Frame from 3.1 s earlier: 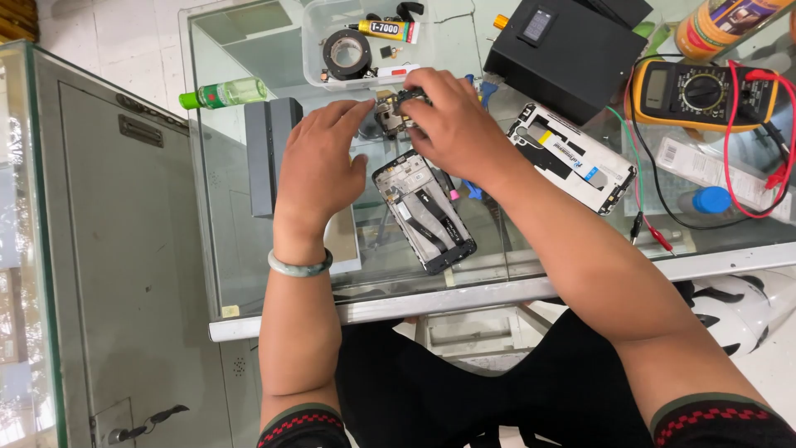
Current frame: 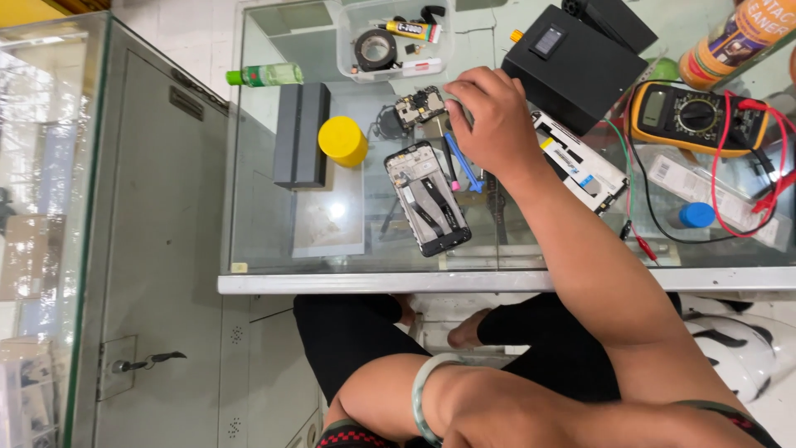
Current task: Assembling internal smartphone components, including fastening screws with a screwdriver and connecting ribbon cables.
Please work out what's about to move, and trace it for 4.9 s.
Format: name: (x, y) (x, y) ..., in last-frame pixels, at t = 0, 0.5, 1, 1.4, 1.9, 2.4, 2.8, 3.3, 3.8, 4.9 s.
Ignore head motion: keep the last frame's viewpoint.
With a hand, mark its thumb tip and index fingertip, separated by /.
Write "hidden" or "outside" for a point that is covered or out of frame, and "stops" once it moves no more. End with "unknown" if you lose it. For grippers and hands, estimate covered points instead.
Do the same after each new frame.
open smartphone chassis with ribbon cables: (427, 198) (427, 198) (427, 198) (427, 198) (427, 198) (427, 198) (442, 195) (464, 123) (455, 63) (469, 71)
right hand: (451, 103)/(444, 91) (454, 103)/(447, 92) (456, 104)/(448, 95) (457, 105)/(450, 96) (458, 104)/(451, 96) (442, 141)/(438, 137) (433, 155)/(437, 142) (496, 65)/(498, 57) (509, 61)/(480, 45) (475, 91)/(472, 56)

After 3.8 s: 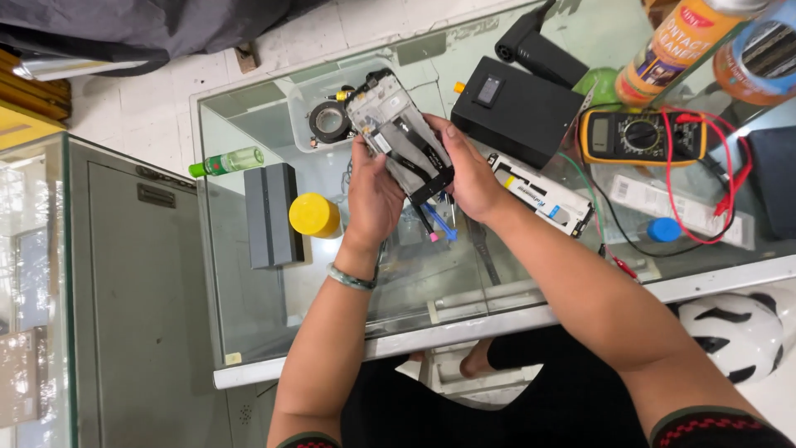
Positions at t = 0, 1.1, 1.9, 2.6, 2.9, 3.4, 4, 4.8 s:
open smartphone chassis with ribbon cables: (400, 137) (417, 141) (415, 147) (413, 143) (411, 144) (411, 146) (401, 144) (400, 136)
left hand: (377, 150)/(373, 125) (386, 152)/(393, 129) (385, 146)/(392, 126) (387, 151)/(394, 130) (386, 151)/(394, 128) (390, 163)/(391, 132) (385, 161)/(383, 126) (379, 161)/(382, 124)
right hand: (451, 125)/(421, 113) (426, 157)/(416, 125) (433, 149)/(423, 120) (430, 151)/(419, 120) (429, 153)/(417, 124) (438, 143)/(411, 126) (446, 141)/(421, 108) (452, 141)/(424, 109)

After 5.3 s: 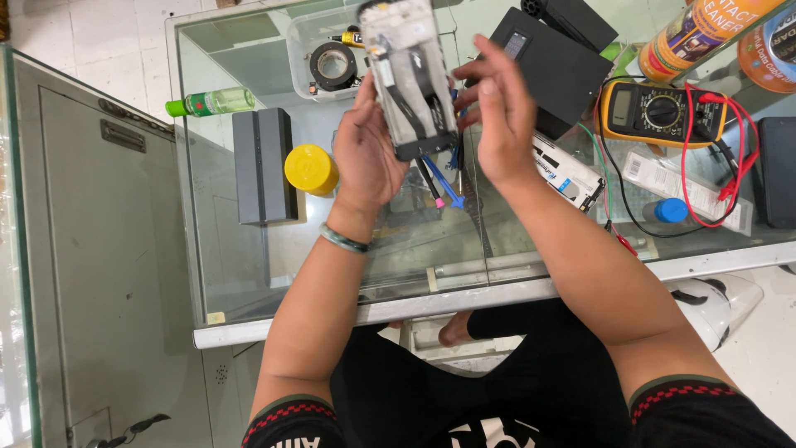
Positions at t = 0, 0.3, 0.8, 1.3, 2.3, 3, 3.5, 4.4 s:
open smartphone chassis with ribbon cables: (408, 77) (377, 70) (355, 74) (359, 77) (376, 77) (358, 80) (358, 74) (351, 81)
left hand: (371, 101)/(390, 57) (320, 83)/(377, 41) (317, 84)/(367, 43) (321, 85)/(372, 45) (347, 92)/(398, 60) (329, 90)/(379, 49) (327, 90)/(376, 45) (313, 90)/(367, 43)
right hand: (496, 81)/(478, 44) (498, 74)/(486, 62) (446, 110)/(436, 102) (430, 116)/(427, 121) (399, 158)/(384, 152) (413, 137)/(399, 137) (420, 129)/(403, 133) (469, 91)/(455, 77)

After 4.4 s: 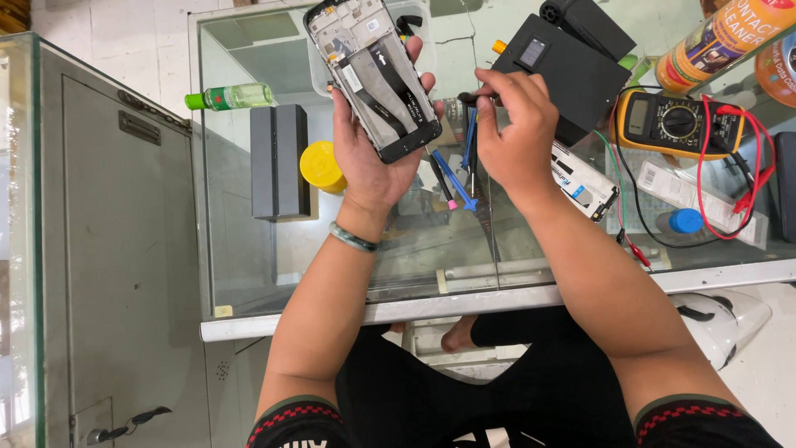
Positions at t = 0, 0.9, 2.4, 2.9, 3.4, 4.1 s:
open smartphone chassis with ribbon cables: (372, 78) (350, 80) (344, 86) (343, 88) (347, 85) (426, 161)
black screwdriver with pink cap: (440, 179) (437, 168) hidden hidden hidden (521, 96)
left hand: (334, 86)/(389, 42) (315, 95)/(362, 46) (316, 95)/(368, 48) (316, 93)/(367, 43) (322, 90)/(374, 41) (413, 127)/(413, 138)
right hand: (488, 93)/(475, 78) (438, 176)/(455, 175) unknown

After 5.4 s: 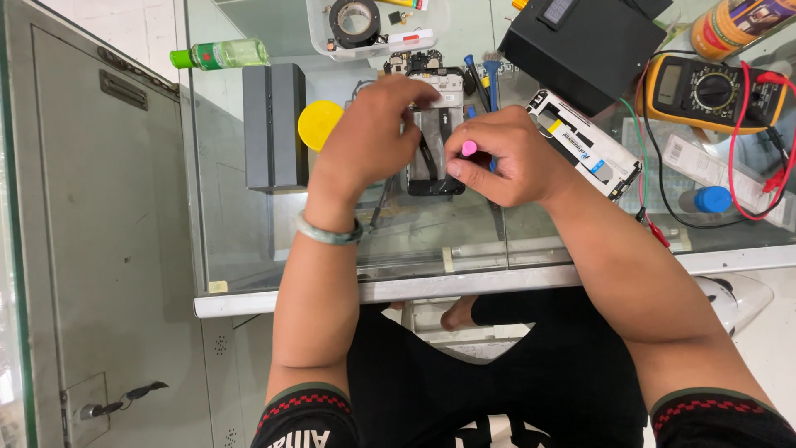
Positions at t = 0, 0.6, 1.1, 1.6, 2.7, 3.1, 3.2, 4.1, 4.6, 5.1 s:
black screwdriver with pink cap: (465, 153) (446, 161) (443, 164) (443, 166) (428, 200) (434, 190) (435, 189) (437, 193) (437, 190) hidden
left hand: (404, 124)/(433, 104) (437, 188)/(449, 173) (435, 183)/(447, 175) (433, 180)/(436, 188) (443, 210)/(439, 206) (462, 219)/(439, 197) (462, 222)/(440, 192) (446, 207)/(446, 212) (457, 225)/(451, 199) (460, 221)/(456, 197)
right hand: (446, 161)/(454, 169) (439, 152)/(433, 143) (435, 151)/(432, 152) (429, 166)/(438, 159) (429, 210)/(417, 188) (434, 199)/(423, 182) (437, 197)/(427, 180) (436, 206)/(421, 181) (436, 200)/(421, 183) (434, 199)/(417, 189)

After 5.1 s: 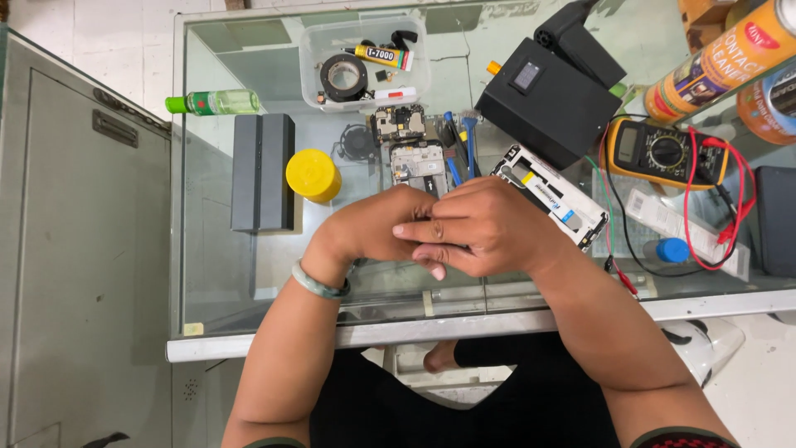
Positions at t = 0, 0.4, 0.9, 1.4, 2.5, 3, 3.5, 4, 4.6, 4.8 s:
black screwdriver with pink cap: hidden hidden hidden (411, 237) (417, 236) (414, 236) (414, 232) (420, 224) (444, 211) (444, 212)
left hand: (438, 267)/(435, 244) (426, 256)/(420, 249) (423, 253)/(421, 252) (428, 264)/(429, 245) (447, 270)/(440, 233) (430, 257)/(427, 240) (429, 258)/(426, 243) (436, 268)/(433, 231) (412, 240)/(425, 232) (412, 251)/(422, 236)
right hand: (411, 248)/(396, 239) (415, 246)/(395, 231) (415, 242)/(399, 228) (416, 245)/(398, 232) (415, 238)/(399, 227) (417, 235)/(400, 227) (417, 235)/(400, 227) (423, 222)/(403, 214) (450, 173)/(449, 178) (443, 181)/(447, 191)

